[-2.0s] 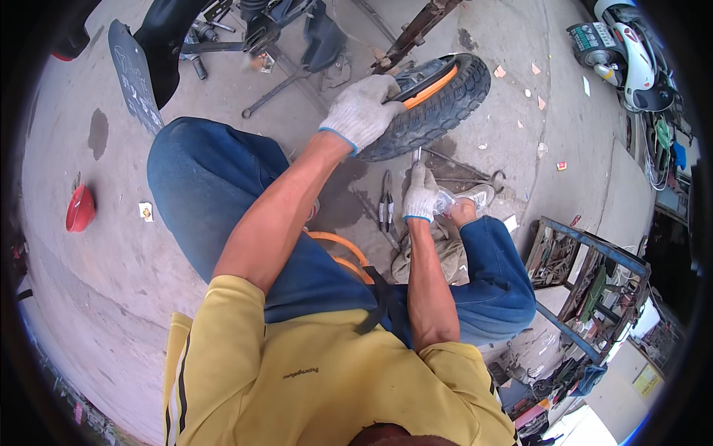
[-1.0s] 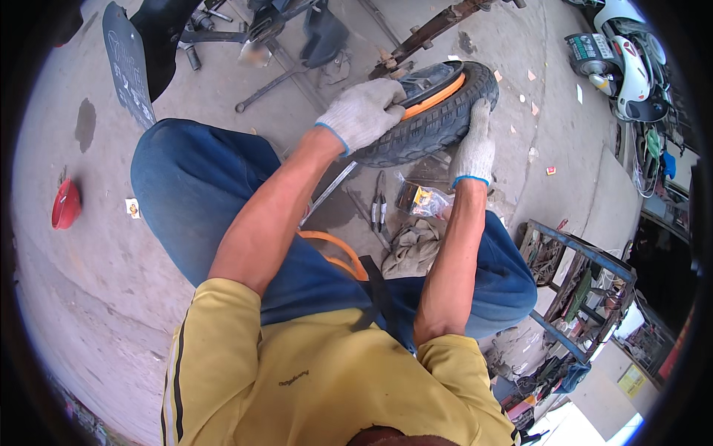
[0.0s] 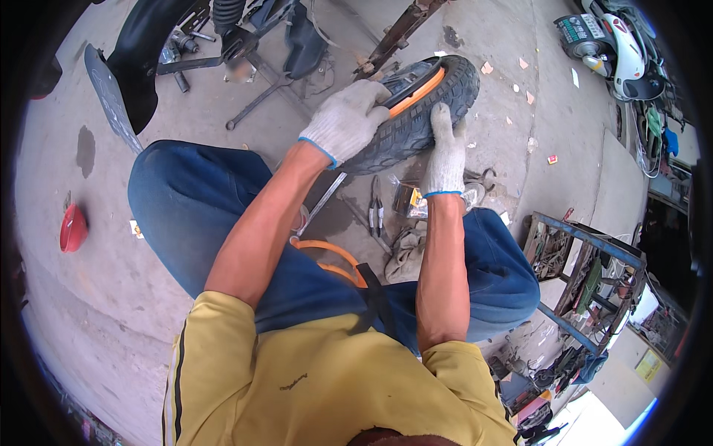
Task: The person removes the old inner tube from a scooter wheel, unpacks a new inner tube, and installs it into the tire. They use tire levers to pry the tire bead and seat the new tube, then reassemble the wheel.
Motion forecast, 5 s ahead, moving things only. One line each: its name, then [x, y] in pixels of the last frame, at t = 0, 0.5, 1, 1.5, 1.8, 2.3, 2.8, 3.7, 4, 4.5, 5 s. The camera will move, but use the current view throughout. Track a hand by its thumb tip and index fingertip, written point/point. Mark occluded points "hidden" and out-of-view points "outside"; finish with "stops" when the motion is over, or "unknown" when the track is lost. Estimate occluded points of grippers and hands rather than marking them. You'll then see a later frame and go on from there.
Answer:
flat steel tire lever: [323, 201] [323, 201] [323, 201] [323, 201] [323, 201] [323, 201] [323, 201] [324, 201] [338, 204] [454, 235] [379, 90]
left hand: [384, 110]/[380, 98] [381, 111]/[382, 99] [370, 122]/[364, 108] [390, 113]/[373, 104] [394, 110]/[388, 88] [388, 114]/[381, 94] [387, 113]/[377, 96] [393, 112]/[383, 95] [389, 117]/[380, 101] [396, 109]/[387, 91] [395, 109]/[388, 94]
right hand: [439, 105]/[442, 101] [464, 84]/[448, 93] [446, 101]/[437, 101] [459, 97]/[439, 92] [455, 97]/[439, 92] [447, 100]/[430, 99] [444, 103]/[427, 102] [335, 167]/[349, 152] [337, 173]/[348, 161] [593, 242]/[569, 226] [624, 113]/[572, 78]

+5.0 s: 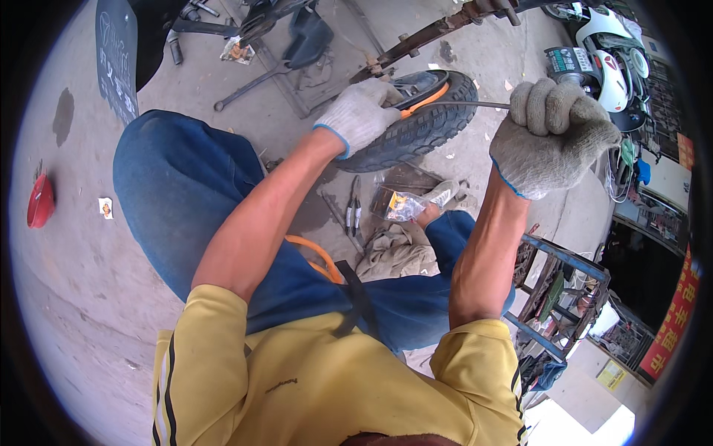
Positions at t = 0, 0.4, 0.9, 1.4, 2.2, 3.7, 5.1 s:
flat steel tire lever: [501, 106] [471, 71] [533, 59] [487, 103] [546, 177] hidden hidden
left hand: [397, 112]/[390, 97] [396, 118]/[394, 100] [392, 114]/[388, 102] [389, 115]/[384, 101] [397, 109]/[378, 96] [396, 112]/[382, 103] [374, 117]/[377, 104]
right hand: [613, 148]/[581, 117] [575, 131]/[534, 106] [534, 110]/[515, 114] [487, 168]/[497, 174] [556, 164]/[551, 155] [440, 113]/[437, 114] [424, 128]/[416, 131]

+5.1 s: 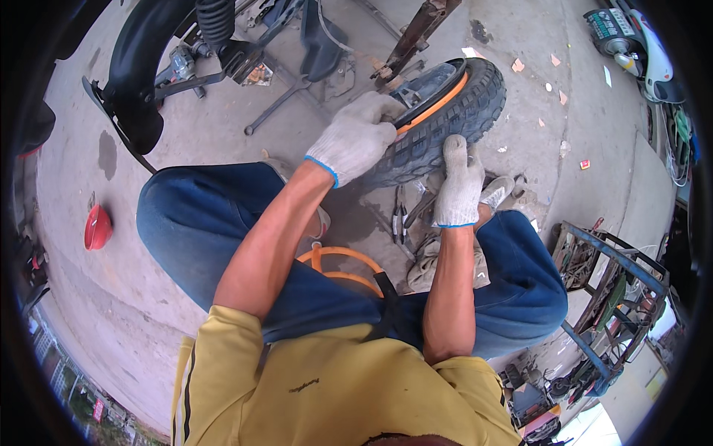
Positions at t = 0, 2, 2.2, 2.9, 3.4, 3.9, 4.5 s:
left hand: [388, 131]/[394, 113] [373, 137]/[375, 127] [380, 139]/[377, 129] [399, 123]/[394, 106] [391, 128]/[389, 112] [404, 128]/[407, 108] [400, 125]/[401, 109]
right hand: [449, 134]/[446, 135] [423, 168]/[434, 153] [400, 175]/[425, 149] [381, 175]/[401, 149] [386, 174]/[413, 147] [387, 178]/[410, 152] [388, 181]/[405, 154]

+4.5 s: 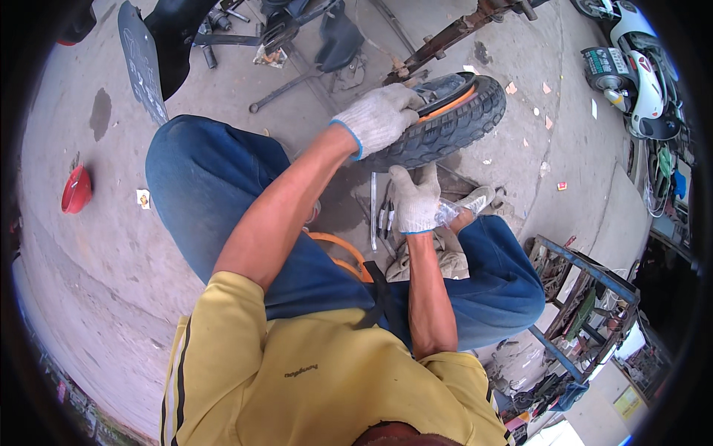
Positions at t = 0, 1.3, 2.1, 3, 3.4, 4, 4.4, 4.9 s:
scooter wheel with black tire and orange rim: [437, 120] [443, 112] [441, 116] [443, 116] [446, 117] [447, 114] [445, 115] [459, 115]
flat steel tire lever: [373, 211] [359, 197] [424, 179] [424, 159] [416, 162] [402, 143] [405, 142] [442, 174]
left hand: [414, 119]/[414, 106] [414, 154]/[396, 100] [419, 140]/[398, 90] [422, 143]/[403, 88] [423, 137]/[412, 89] [424, 138]/[414, 96] [422, 144]/[413, 96] [437, 147]/[420, 95]
right hand: [393, 169]/[409, 148] [365, 208]/[366, 205] [430, 196]/[427, 194] [434, 173]/[424, 167] [429, 175]/[419, 174] [415, 151]/[408, 153] [420, 147]/[412, 154] [444, 185]/[443, 189]

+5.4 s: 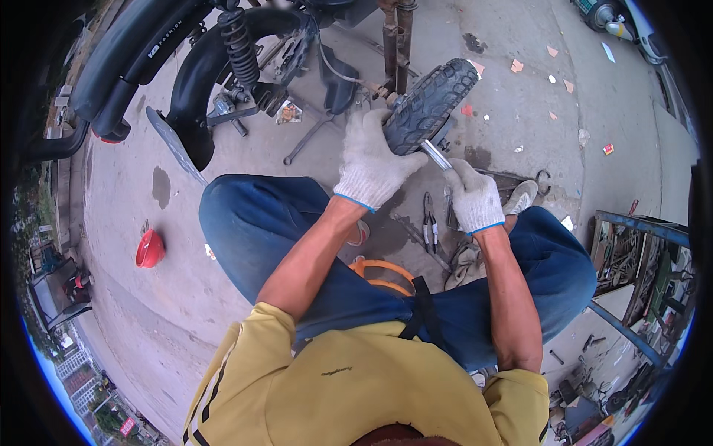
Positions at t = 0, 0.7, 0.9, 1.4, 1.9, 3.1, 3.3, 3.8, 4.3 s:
scooter wheel with black tire and orange rim: [429, 106] [422, 112] [425, 108] [428, 109] [418, 100] [396, 135] [416, 97] [407, 108] [410, 104]
flat steel tire lever: [446, 165] [451, 160] [449, 156] [465, 175] [425, 176] hidden hidden [348, 104] [334, 98]
left hand: [416, 149]/[381, 113] [423, 148]/[393, 132] [425, 144]/[394, 128] [423, 152]/[396, 131] [414, 138]/[381, 121] [388, 155]/[383, 116] [396, 170]/[388, 131] [396, 164]/[385, 130] [397, 151]/[389, 116]
right hand: [449, 173]/[452, 162] [453, 168]/[452, 160] [445, 161]/[446, 155] [490, 202]/[476, 194] [504, 211]/[469, 206] [239, 15]/[261, 5] [237, 70]/[249, 52] [246, 114]/[249, 98] [242, 131]/[245, 118]

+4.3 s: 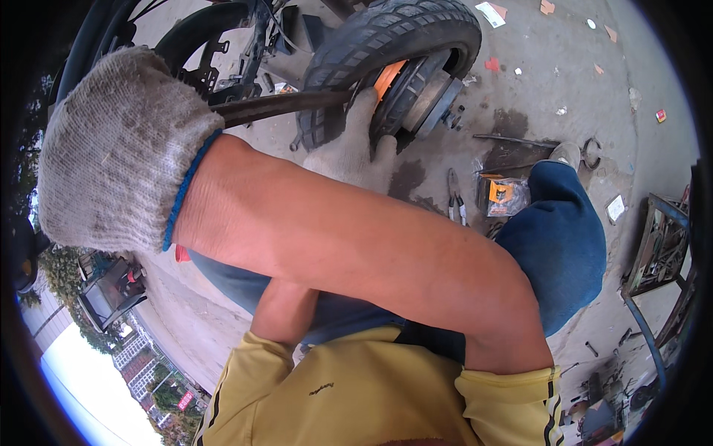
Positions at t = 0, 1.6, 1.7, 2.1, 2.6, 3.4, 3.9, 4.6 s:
scooter wheel with black tire and orange rim: [390, 76] [370, 98] [343, 94] [396, 75] [391, 78] [374, 89] [383, 94] [394, 96]
flat steel tire lever: [262, 108] hidden hidden [272, 42] [271, 55] [303, 53] [356, 53] [478, 128]
left hand: [382, 141]/[365, 97] [396, 135]/[387, 111] [390, 146]/[384, 121] [307, 70]/[288, 42] [320, 28]/[299, 6] [315, 74]/[290, 40] [338, 69]/[339, 51] [373, 115]/[355, 87]

